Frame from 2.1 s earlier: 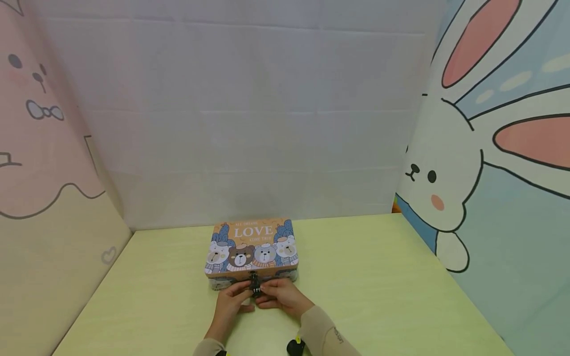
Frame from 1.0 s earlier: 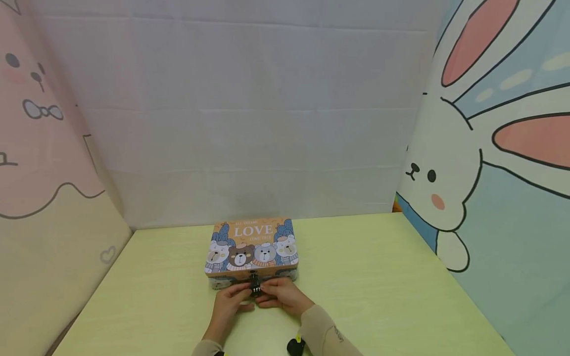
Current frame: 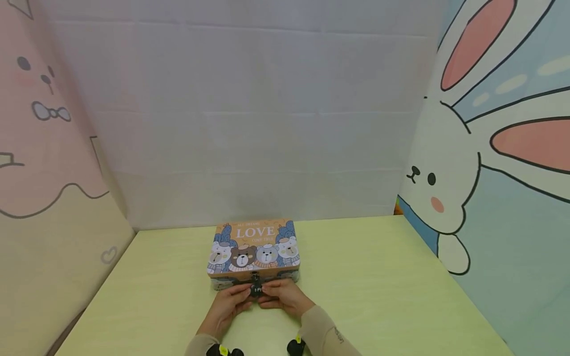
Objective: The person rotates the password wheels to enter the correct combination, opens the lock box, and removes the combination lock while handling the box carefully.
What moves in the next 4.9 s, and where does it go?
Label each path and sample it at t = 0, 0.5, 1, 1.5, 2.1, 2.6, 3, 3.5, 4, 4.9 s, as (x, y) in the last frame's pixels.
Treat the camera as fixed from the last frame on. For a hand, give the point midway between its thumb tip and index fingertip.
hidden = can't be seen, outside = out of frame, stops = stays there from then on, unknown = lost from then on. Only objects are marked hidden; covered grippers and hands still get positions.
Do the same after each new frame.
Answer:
small black combination padlock: (256, 290) (257, 289) (255, 289) (254, 289) (254, 287) (254, 287) (253, 287) (255, 285) (258, 284) (272, 286)
left hand: (251, 289) (252, 289) (249, 288) (248, 287) (248, 285) (248, 285) (247, 285) (248, 283) (251, 283) (265, 282)
right hand: (259, 289) (259, 289) (258, 290) (257, 290) (256, 291) (255, 290) (255, 288) (258, 286) (260, 285) (275, 282)

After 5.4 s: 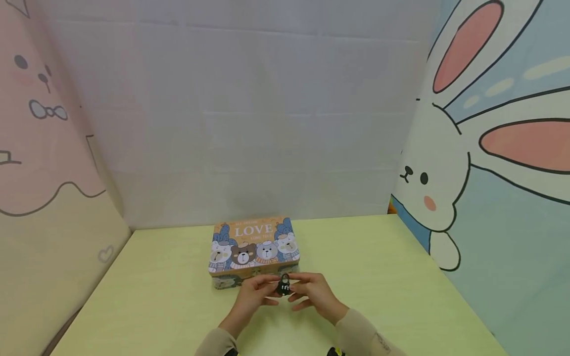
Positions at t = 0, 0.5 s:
small black combination padlock: (284, 287) (296, 297)
left hand: (278, 282) (292, 295)
right hand: (285, 281) (296, 290)

